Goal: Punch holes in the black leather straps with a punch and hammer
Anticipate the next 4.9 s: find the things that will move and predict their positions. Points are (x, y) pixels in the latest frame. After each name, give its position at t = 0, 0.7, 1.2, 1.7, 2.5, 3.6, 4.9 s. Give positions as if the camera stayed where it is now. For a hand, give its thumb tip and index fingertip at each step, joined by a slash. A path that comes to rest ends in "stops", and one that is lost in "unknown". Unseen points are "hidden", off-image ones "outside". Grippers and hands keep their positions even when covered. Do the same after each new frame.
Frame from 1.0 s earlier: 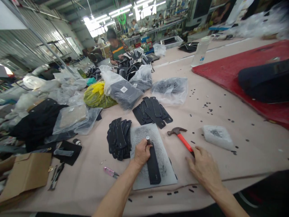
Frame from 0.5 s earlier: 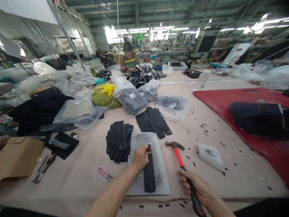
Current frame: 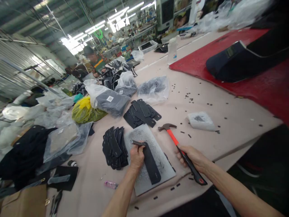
claw hammer with orange and black handle: (179, 148) (175, 140) (169, 130) (179, 136) (190, 143) stops
metal hole punch: (138, 143) (142, 144) (143, 142) (143, 142) (140, 143) (133, 148) (141, 148)
black leather strap: (151, 165) (151, 165) (151, 165) (151, 165) (150, 165) (141, 141) (141, 140)
left hand: (142, 146)/(143, 143) (143, 147)/(145, 146) (143, 147)/(144, 147) (143, 147)/(144, 147) (141, 145)/(143, 146) (138, 151)/(141, 148) (142, 150)/(145, 147)
right hand: (178, 146)/(176, 151) (173, 137)/(175, 145) (160, 143)/(169, 147) unknown

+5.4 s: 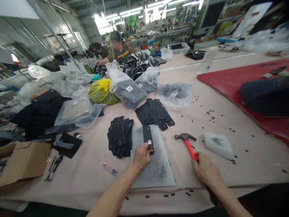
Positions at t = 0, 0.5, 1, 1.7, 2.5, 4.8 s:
claw hammer with orange and black handle: (196, 160) (200, 139) (185, 153) (197, 153) (196, 158) (196, 158)
metal hole punch: (150, 145) (151, 144) (151, 145) (150, 145) (147, 143) (132, 144)
black leather strap: (148, 138) (148, 138) (148, 138) (148, 138) (148, 137) (155, 122)
left hand: (149, 150)/(152, 148) (149, 150)/(151, 150) (149, 150)/(151, 151) (149, 149)/(151, 150) (149, 146)/(151, 144) (136, 147)/(138, 146)
right hand: (194, 158)/(195, 156) (191, 149)/(189, 154) (182, 158)/(187, 166) (194, 151)/(198, 161) (154, 153)/(152, 144) (156, 127)/(157, 129)

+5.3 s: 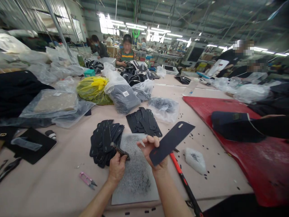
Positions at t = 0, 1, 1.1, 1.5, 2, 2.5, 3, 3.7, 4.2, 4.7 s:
metal hole punch: (120, 150) (118, 148) (118, 148) (118, 148) (119, 149) (120, 150) (119, 149) (124, 154) (128, 159) (133, 163)
black leather strap: (172, 143) (135, 140) (135, 140) (137, 140) (138, 139) (138, 140) (135, 143) (146, 120) stops
black leather strap: (107, 138) (107, 138) (107, 138) (107, 138) (107, 138) (107, 138) (107, 138) (107, 138) (107, 138) (119, 141)
right hand: (161, 143)/(158, 147) (144, 147)/(142, 148) (145, 147)/(143, 148) (148, 146)/(145, 148) (147, 144)/(145, 146) (145, 142)/(143, 144) (142, 144)/(141, 147) (143, 126)/(144, 124) (100, 148)/(107, 137) (117, 137)/(117, 132)

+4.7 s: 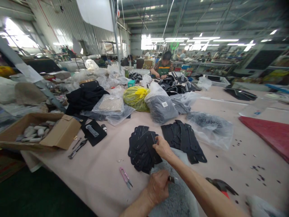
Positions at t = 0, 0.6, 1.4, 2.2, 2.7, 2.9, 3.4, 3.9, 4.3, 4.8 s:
claw hammer with orange and black handle: (224, 193) (224, 193) (224, 193) (224, 193) (224, 193) (224, 193) (224, 193) (224, 193) (224, 193) outside
metal hole punch: (172, 180) (165, 173) (155, 163) (161, 165) (175, 166) (175, 165) (175, 166) (177, 169) (180, 170) (181, 171)
black leather strap: (154, 149) (183, 191) (187, 194) (176, 197) (175, 195) (175, 193) (175, 193) (175, 193) (179, 202) (178, 203)
left hand: (168, 182)/(173, 179) (168, 177)/(171, 176) (162, 168)/(162, 170) (167, 172)/(168, 173) (179, 171)/(181, 172) (180, 172)/(182, 172) (181, 172)/(182, 172) (179, 172)/(182, 172) (179, 174)/(182, 174) (178, 174)/(181, 176)
right hand: (155, 145)/(155, 139) (189, 192)/(182, 176) (183, 188)/(192, 189) (177, 196)/(179, 180) (176, 196)/(181, 180) (176, 195)/(181, 180) (174, 194)/(182, 180) (175, 194)/(182, 180) (187, 200)/(187, 184) outside

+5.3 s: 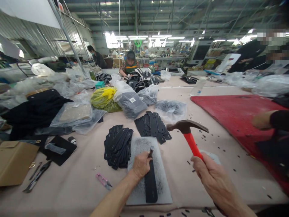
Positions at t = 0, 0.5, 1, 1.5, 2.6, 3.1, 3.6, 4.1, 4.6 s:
claw hammer with orange and black handle: (198, 156) (201, 156) (188, 167) (191, 175) stops
metal hole punch: (151, 153) (151, 153) (150, 156) (149, 155) (135, 154) (139, 152) (140, 151) (140, 152) (142, 153)
black leather strap: (151, 181) (151, 181) (151, 181) (151, 181) (145, 150) (145, 148) stops
left hand: (149, 159)/(150, 159) (149, 159)/(151, 160) (149, 159)/(151, 159) (149, 158)/(150, 160) (140, 159)/(142, 158) (143, 156)/(146, 154) stops
right hand: (190, 160)/(192, 167) (195, 161)/(197, 168) (184, 169)/(191, 177) (169, 171)/(169, 160) (144, 168)/(145, 149) (150, 164)/(148, 151) stops

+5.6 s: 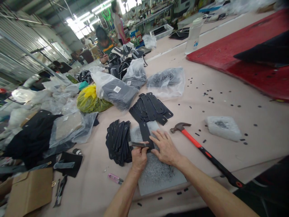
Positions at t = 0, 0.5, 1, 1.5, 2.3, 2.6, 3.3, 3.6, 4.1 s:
claw hammer with orange and black handle: (200, 147) (200, 147) (200, 147) (194, 152) (173, 159) (206, 136) (199, 150) stops
metal hole punch: (139, 144) (148, 143) (146, 141) (148, 142) (148, 142) (148, 141) (147, 142) (131, 139) (135, 152)
left hand: (145, 146)/(148, 144) (148, 147)/(151, 144) (147, 147)/(150, 144) (147, 149)/(150, 147) (146, 148)/(150, 147) (147, 148)/(150, 147) (147, 148)/(150, 147) (138, 141)/(140, 141) (138, 155)/(142, 151)
right hand: (154, 150)/(149, 137) (155, 150)/(150, 138) (179, 144)/(178, 134) (188, 153)/(190, 156) (173, 162)/(182, 169) (186, 158)/(189, 163) (168, 148)/(163, 138) (153, 152)/(148, 142) (144, 143)/(147, 131)

